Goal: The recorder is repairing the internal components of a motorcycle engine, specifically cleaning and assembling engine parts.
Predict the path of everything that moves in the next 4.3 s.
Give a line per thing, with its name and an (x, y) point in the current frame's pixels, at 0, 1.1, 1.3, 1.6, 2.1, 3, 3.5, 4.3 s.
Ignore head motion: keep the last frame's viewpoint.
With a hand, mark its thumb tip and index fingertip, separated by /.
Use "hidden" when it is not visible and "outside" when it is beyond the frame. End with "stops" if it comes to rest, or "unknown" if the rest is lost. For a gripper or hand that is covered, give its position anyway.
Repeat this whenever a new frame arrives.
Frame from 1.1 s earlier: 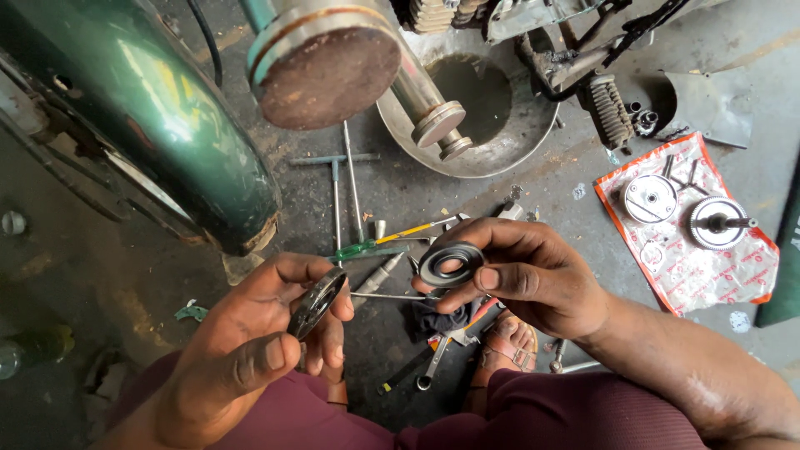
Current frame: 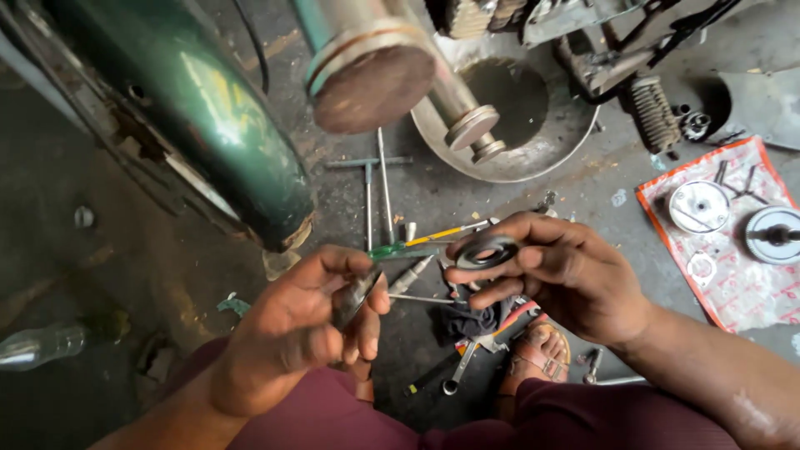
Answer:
black oil seal ring: (356, 297) (483, 340) (496, 344) (423, 345) (336, 347) (413, 338) (433, 321) (466, 293)
black oil seal ring: (486, 252) (532, 281) (574, 200) (603, 135) (549, 228) (564, 251) stops
dark cloth rag: (471, 320) (471, 320) (471, 320) (471, 320) (471, 320) (476, 380) (477, 294) (491, 390)
left hand: (329, 338)/(376, 272) (489, 271)/(504, 282) (490, 293)/(511, 319) (386, 367)/(393, 367) (339, 344)/(355, 328) (418, 304)/(432, 322) (457, 279)/(475, 308) (466, 296)/(469, 279)
right hand: (527, 256)/(484, 248) (515, 299)/(535, 236) (535, 230)/(575, 172) (561, 156)/(609, 124) (549, 259)/(540, 218) (481, 392)/(470, 376) (481, 312)/(483, 302) (488, 320)/(490, 301)

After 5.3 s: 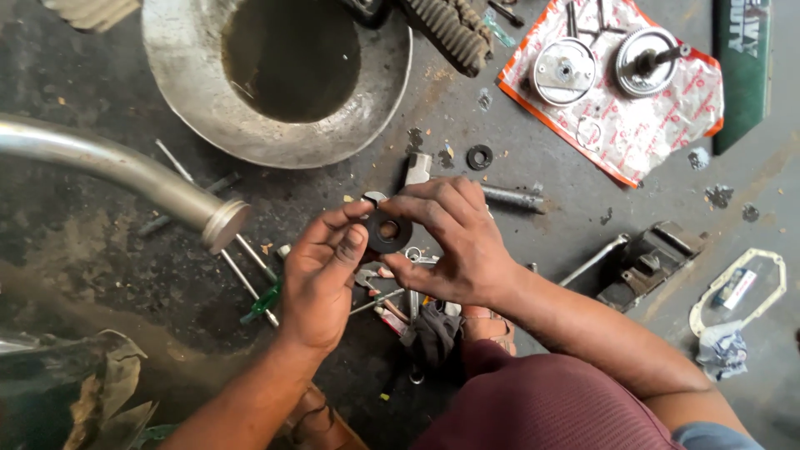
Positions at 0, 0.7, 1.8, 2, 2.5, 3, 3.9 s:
black oil seal ring: (386, 230) (387, 234) (399, 245) (411, 249) (417, 248) (406, 256) outside
left hand: (358, 234)/(366, 209) (358, 242)/(368, 215) (408, 283)/(387, 224) (418, 282)/(390, 222) (410, 269)/(392, 228) (399, 261)/(383, 228) (350, 201)/(359, 177)
right hand: (392, 259)/(391, 204) (384, 268)/(398, 205) (397, 274)/(413, 221) (414, 284)/(424, 226) (417, 280)/(434, 223) (408, 279)/(420, 234) outside

